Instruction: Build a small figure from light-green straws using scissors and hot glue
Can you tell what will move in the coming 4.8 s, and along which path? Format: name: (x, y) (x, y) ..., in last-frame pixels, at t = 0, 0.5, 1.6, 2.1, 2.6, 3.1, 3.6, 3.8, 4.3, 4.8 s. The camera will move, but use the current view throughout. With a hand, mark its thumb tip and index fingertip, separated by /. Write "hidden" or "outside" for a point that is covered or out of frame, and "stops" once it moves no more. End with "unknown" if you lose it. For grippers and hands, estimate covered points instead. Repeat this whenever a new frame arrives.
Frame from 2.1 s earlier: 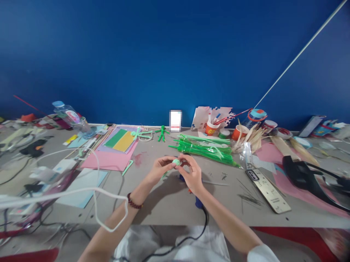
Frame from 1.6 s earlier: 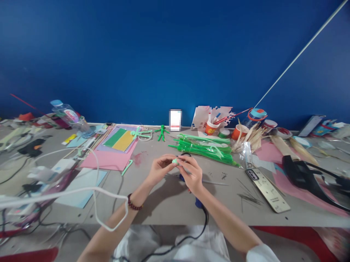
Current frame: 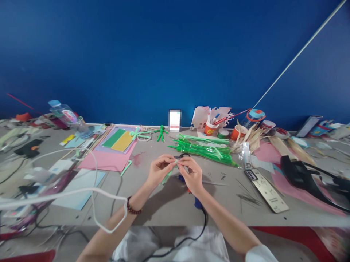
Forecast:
light-green straw figure with round head: (171, 169) (172, 170) (172, 170) (170, 170) (172, 167) (174, 162) (174, 162) (175, 162) (166, 160) (167, 161)
left hand: (175, 164)/(174, 164) (175, 166)/(176, 161) (177, 169)/(177, 160) (174, 162)/(176, 158) (174, 162)/(175, 158) (174, 163)/(173, 156) (175, 164)/(176, 160) (176, 165)/(176, 160) (169, 157)/(168, 151) (168, 155)/(169, 151)
right hand: (180, 165)/(177, 165) (182, 164)/(178, 162) (181, 166)/(180, 161) (181, 164)/(178, 158) (181, 164)/(181, 157) (181, 165)/(179, 157) (179, 167)/(175, 160) (178, 169)/(174, 164) (181, 171)/(177, 171) (190, 154)/(189, 153)

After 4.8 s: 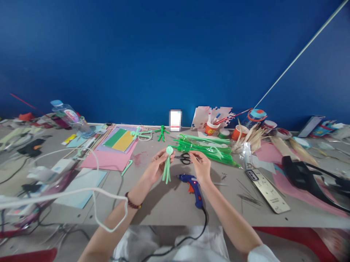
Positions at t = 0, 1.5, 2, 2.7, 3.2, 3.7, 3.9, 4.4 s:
light-green straw figure with round head: (168, 161) (179, 165) (185, 163) (179, 162) stops
left hand: (169, 154)/(170, 150) (178, 164)/(178, 163) (174, 164)/(176, 157) (174, 162)/(176, 159) (174, 164)/(178, 159) (175, 166)/(178, 160) (175, 166)/(177, 162) (176, 167)/(179, 160)
right hand: (191, 154)/(190, 153) (183, 159)/(182, 162) (185, 162)/(183, 164) (181, 164)/(176, 161) (183, 165)/(177, 160) stops

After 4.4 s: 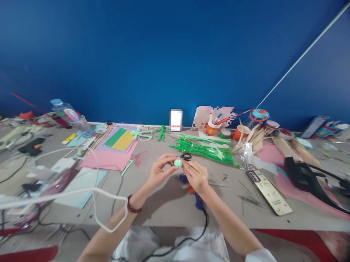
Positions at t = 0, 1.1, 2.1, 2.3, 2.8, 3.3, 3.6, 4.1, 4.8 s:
light-green straw figure with round head: (179, 164) (177, 160) (178, 162) (177, 160) (177, 160) (171, 157) (166, 158) (164, 163) (176, 161)
left hand: (177, 168)/(179, 160) (176, 166)/(176, 153) (178, 165)/(178, 160) (177, 164)/(177, 156) (175, 162)/(174, 156) (162, 151)/(162, 148) (158, 148)/(158, 145) (165, 153)/(169, 148) (176, 162)/(175, 161)
right hand: (184, 167)/(178, 162) (183, 163)/(178, 160) (185, 161)/(182, 162) (183, 162)/(180, 159) (181, 163)/(180, 160) (187, 159)/(187, 159) (212, 147)/(213, 155) (207, 153)/(207, 153) (181, 161)/(180, 156)

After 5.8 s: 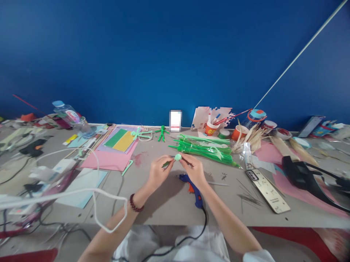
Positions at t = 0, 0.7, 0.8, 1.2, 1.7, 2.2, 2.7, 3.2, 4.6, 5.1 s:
light-green straw figure with round head: (176, 159) (176, 159) (176, 159) (176, 158) (176, 163) (175, 167) (175, 167) (176, 167) (174, 164) (174, 159)
right hand: (181, 161)/(178, 155) (181, 162)/(179, 154) (181, 162)/(179, 153) (182, 161)/(179, 153) (184, 162)/(182, 157) (183, 162)/(182, 160) (183, 162)/(182, 162) (184, 161)/(184, 160) (174, 166)/(172, 169) (175, 164)/(175, 172)

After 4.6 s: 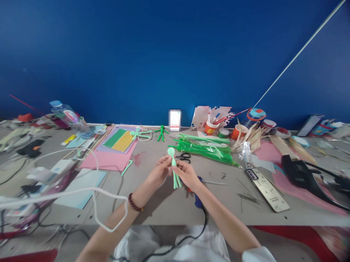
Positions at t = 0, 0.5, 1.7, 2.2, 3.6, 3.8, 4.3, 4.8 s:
light-green straw figure with round head: (174, 164) (173, 159) (174, 163) (173, 164) (171, 156) (169, 161) (166, 156) (162, 155)
left hand: (172, 158)/(174, 159) (173, 160)/(174, 162) (174, 160)/(179, 158) (172, 159)/(174, 162) (171, 158)/(173, 162) (169, 156)/(170, 161) (166, 152)/(168, 157) (163, 152)/(165, 153)
right hand: (173, 166)/(171, 168) (174, 164)/(174, 172) (176, 164)/(170, 170) (174, 166)/(168, 172) (172, 168)/(172, 176) (171, 170)/(172, 179) (174, 167)/(174, 173) (176, 178)/(172, 181)

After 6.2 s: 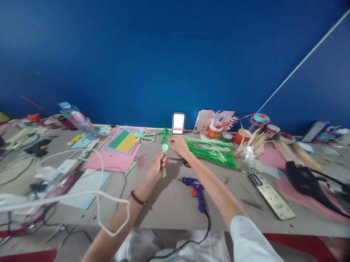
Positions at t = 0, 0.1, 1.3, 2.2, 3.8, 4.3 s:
light-green straw figure with round head: (164, 156) (164, 156) (167, 158) (167, 157) (162, 148) (158, 151)
left hand: (165, 152)/(166, 156) (165, 152)/(166, 156) (167, 152)/(168, 156) (168, 153)/(170, 156) (163, 149)/(164, 151) (158, 148)/(159, 150)
right hand: (171, 143)/(169, 143) (170, 145)/(168, 145) (167, 153)/(169, 155) (169, 149)/(170, 154) (182, 139)/(179, 139) unknown

